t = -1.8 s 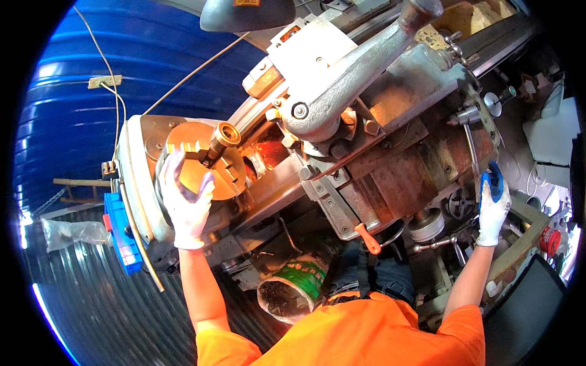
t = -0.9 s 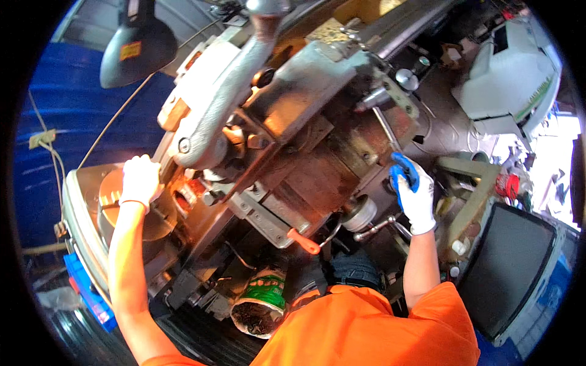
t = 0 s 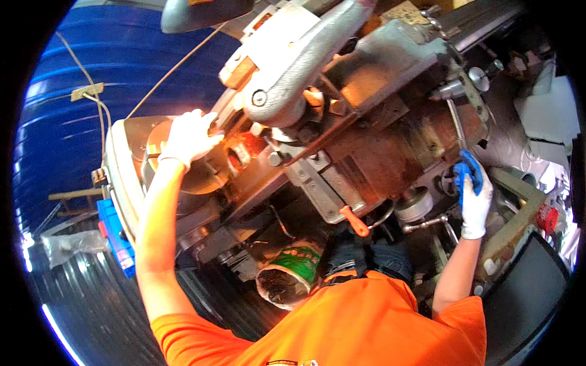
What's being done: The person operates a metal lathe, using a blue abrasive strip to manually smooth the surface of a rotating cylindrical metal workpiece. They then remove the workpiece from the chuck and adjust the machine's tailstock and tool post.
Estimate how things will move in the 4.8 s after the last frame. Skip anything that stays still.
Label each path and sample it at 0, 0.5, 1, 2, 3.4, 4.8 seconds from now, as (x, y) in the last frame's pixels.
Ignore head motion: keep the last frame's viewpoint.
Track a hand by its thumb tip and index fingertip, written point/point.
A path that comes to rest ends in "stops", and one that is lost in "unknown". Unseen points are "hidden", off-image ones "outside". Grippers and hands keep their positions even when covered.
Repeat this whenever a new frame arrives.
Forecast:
steel ball bearing ring: (212, 127) (207, 130) (209, 129) hidden (229, 128) (219, 126)
left hand: (219, 136)/(211, 116) (219, 140)/(206, 109) (219, 140)/(209, 112) (219, 136)/(208, 116) (132, 176)/(123, 164) (141, 167)/(133, 159)
right hand: (465, 170)/(466, 154) (466, 173)/(465, 158) (459, 171)/(458, 154) (404, 193)/(404, 176) (223, 137)/(226, 113) (207, 113)/(211, 116)

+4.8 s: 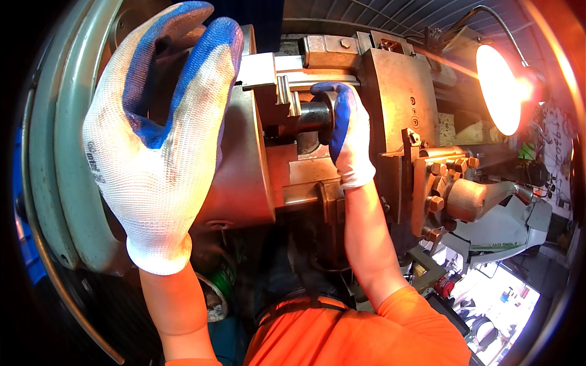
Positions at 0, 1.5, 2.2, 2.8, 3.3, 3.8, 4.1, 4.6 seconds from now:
steel ball bearing ring: (328, 117) (328, 118) (328, 113) (350, 134) (408, 280) (443, 226) (435, 215) (435, 218)
left hand: (188, 75)/(171, 31) (203, 65)/(190, 25) (218, 69)/(193, 18) (212, 54)/(199, 24) (173, 41)/(177, 16) (153, 60)/(147, 26) (244, 278)/(241, 265) (243, 260)/(241, 255)
right hand: (341, 93)/(322, 91) (337, 98)/(321, 88) (339, 101)/(326, 89) (380, 119)/(345, 109) (427, 274)/(399, 255) (433, 226)/(452, 215) (430, 217)/(447, 206) (438, 250)/(447, 242)

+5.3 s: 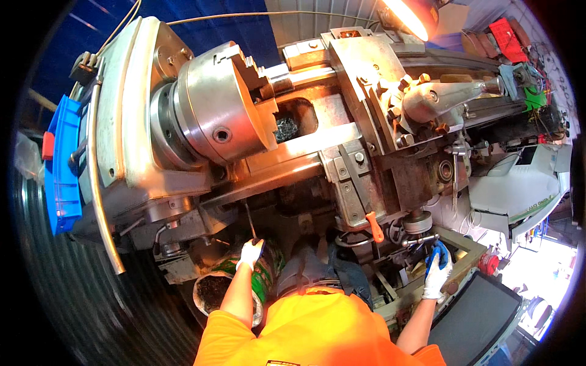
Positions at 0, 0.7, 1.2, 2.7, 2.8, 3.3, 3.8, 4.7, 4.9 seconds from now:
chrome feed crank with round dial: (419, 237) (419, 238) (417, 240) (409, 246) stops
left hand: (262, 240)/(259, 242) (263, 237)/(260, 237) (264, 235)/(263, 236) (263, 246)/(262, 246) (264, 247)/(262, 248) (264, 261)/(262, 260) (261, 260)/(259, 258) (271, 257)/(267, 255) (269, 257)/(266, 254)
right hand: (437, 250)/(439, 243) (428, 247)/(428, 241) (425, 245)/(425, 238) (359, 251)/(365, 245) (358, 250)/(364, 244) (351, 246)/(352, 248) (355, 238)/(357, 232) (337, 243)/(336, 239) (362, 245)/(363, 243)

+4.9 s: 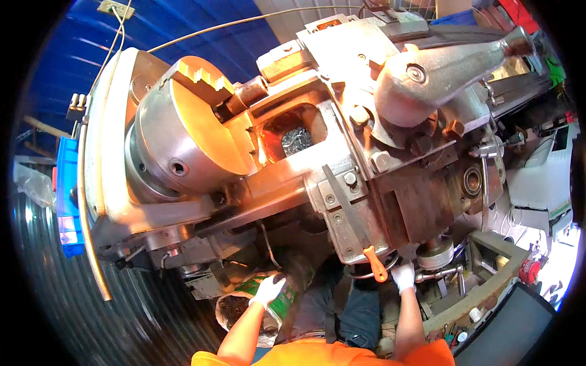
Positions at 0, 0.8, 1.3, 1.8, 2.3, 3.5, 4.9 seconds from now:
dark round carriage handwheel: (372, 266) (366, 269) (364, 271) (361, 267) (367, 264) (354, 269) (356, 268)
chrome feed crank with round dial: (439, 270) (439, 270) (439, 270) (439, 270) (439, 270) (430, 279) (427, 276)
left hand: (285, 281)/(283, 277) (290, 279)/(289, 276) (289, 278)/(288, 275) (317, 280)/(314, 275) (386, 277)/(393, 271) (348, 275)/(352, 270) (343, 255)/(354, 254)
right hand: (389, 265)/(390, 262) (349, 270)/(349, 269) (342, 275)/(343, 269) (374, 276)/(381, 274) (419, 299)/(419, 299) (453, 282)/(451, 283) (453, 276)/(452, 274)

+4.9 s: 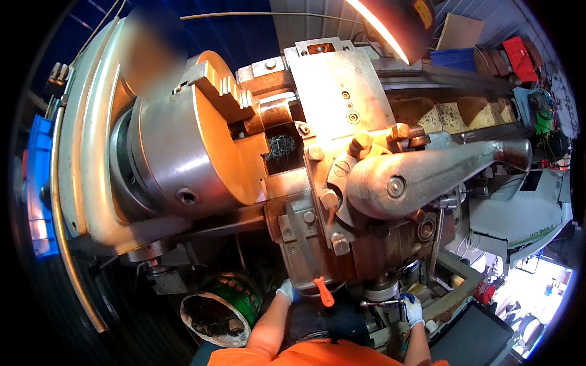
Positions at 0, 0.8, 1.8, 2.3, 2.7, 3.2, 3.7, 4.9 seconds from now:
chrome feed crank with round dial: (383, 299) (399, 304) (397, 299) (395, 298) (394, 297) (393, 298) (392, 297) (388, 296)
left hand: (302, 273)/(312, 273) (288, 302)/(281, 299) (385, 297)/(374, 282) (386, 297)/(372, 282) (386, 295)/(374, 282) (387, 296)/(375, 282) (387, 296)/(376, 283) (390, 297)/(381, 286)
right hand: (405, 298)/(403, 297) (402, 310)/(414, 288) (385, 304)/(386, 290) stops

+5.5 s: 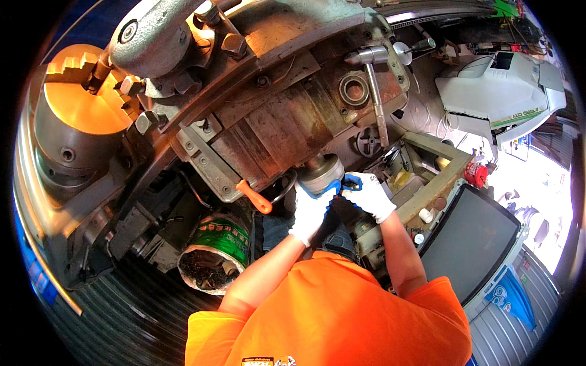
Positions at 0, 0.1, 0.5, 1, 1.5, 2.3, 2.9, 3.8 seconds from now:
bent metal control lever: (195, 193) (195, 193) (195, 193) (195, 193) (195, 193) (195, 193) (195, 193) (182, 203)
left hand: (336, 186)/(325, 176) (337, 187)/(323, 175) (336, 187)/(321, 175) (337, 187)/(322, 175) (335, 188)/(315, 174) (243, 232)/(245, 227) (197, 206)/(202, 200) (185, 211)/(188, 211)
right hand: (344, 192)/(341, 185) (344, 192)/(341, 185) (343, 192)/(341, 187) (343, 191)/(341, 186) (344, 191)/(341, 178) (351, 195)/(353, 177) (422, 137)/(416, 128) (430, 48)/(434, 42)

